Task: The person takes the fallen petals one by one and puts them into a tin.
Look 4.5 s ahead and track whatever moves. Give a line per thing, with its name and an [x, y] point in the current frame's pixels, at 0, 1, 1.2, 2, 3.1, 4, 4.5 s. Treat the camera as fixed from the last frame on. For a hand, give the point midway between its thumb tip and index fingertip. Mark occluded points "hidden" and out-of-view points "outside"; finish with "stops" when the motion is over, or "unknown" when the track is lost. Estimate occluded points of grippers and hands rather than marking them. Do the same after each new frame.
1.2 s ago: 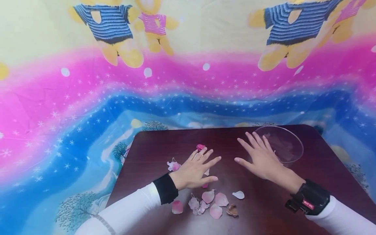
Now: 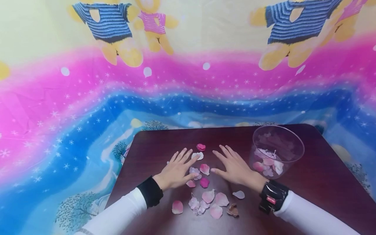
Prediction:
bright pink petal: [201, 147] [200, 146] [201, 146] hidden [214, 150] [237, 155] [260, 143]
right hand: [213, 160] [200, 152] [201, 154] [208, 154] [217, 155] [240, 160] [263, 150]

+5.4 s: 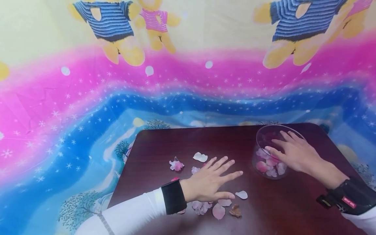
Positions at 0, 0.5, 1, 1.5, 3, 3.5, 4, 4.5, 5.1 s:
ruffled lilac and pink blossom: [176, 165] hidden hidden hidden hidden [178, 168] [178, 166] [177, 164] [190, 156]
right hand: [270, 144] [260, 144] [239, 156] [223, 166] [196, 167] [187, 171] [188, 172] [188, 169] [189, 154]

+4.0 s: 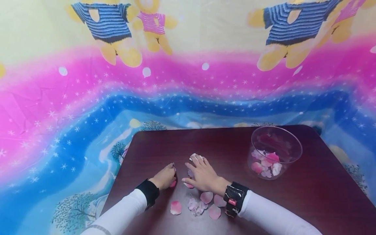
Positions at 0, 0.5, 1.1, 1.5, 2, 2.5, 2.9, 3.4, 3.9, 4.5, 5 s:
ruffled lilac and pink blossom: [174, 166] [174, 164] [187, 155] [191, 158] [192, 159] [192, 159] [195, 158] [196, 158] [210, 153] [237, 143] [262, 135]
left hand: [175, 176] [173, 169] [186, 157] [191, 159] [193, 160] [194, 160] [194, 158] [193, 160] [202, 165] [227, 168] unknown
right hand: [184, 172] [184, 169] [186, 155] [189, 157] [195, 160] [197, 160] [203, 161] [204, 161] [220, 157] [246, 148] [273, 142]

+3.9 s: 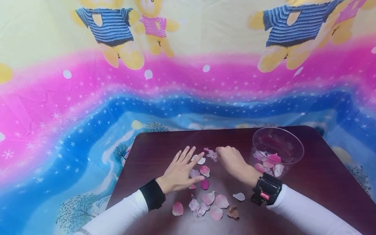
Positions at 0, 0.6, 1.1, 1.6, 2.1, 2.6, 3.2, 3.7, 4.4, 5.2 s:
ruffled lilac and pink blossom: [211, 154] [238, 144] [263, 136] hidden hidden hidden hidden hidden hidden hidden
left hand: [203, 165] [228, 169] unknown
right hand: [221, 158] [247, 149] [274, 143] [266, 145] [264, 144] [257, 142] [236, 144] [224, 152] [218, 170] [223, 198]

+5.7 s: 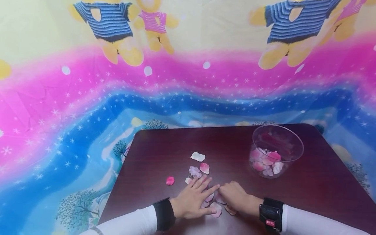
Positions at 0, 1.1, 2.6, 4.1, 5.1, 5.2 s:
broad pale pink petal: [220, 198] [220, 186] [234, 154] hidden hidden hidden
left hand: [218, 198] [214, 184] [220, 166] unknown
right hand: [224, 197] [223, 183] [238, 153] [267, 143] [231, 155] [227, 160]

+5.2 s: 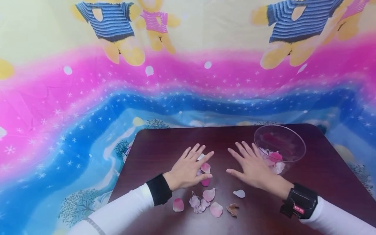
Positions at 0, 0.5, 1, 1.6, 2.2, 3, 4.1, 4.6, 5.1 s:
small reddish-pink petal: [171, 179] [171, 179] [171, 179] [171, 179] [172, 180] [174, 177] [192, 158] stops

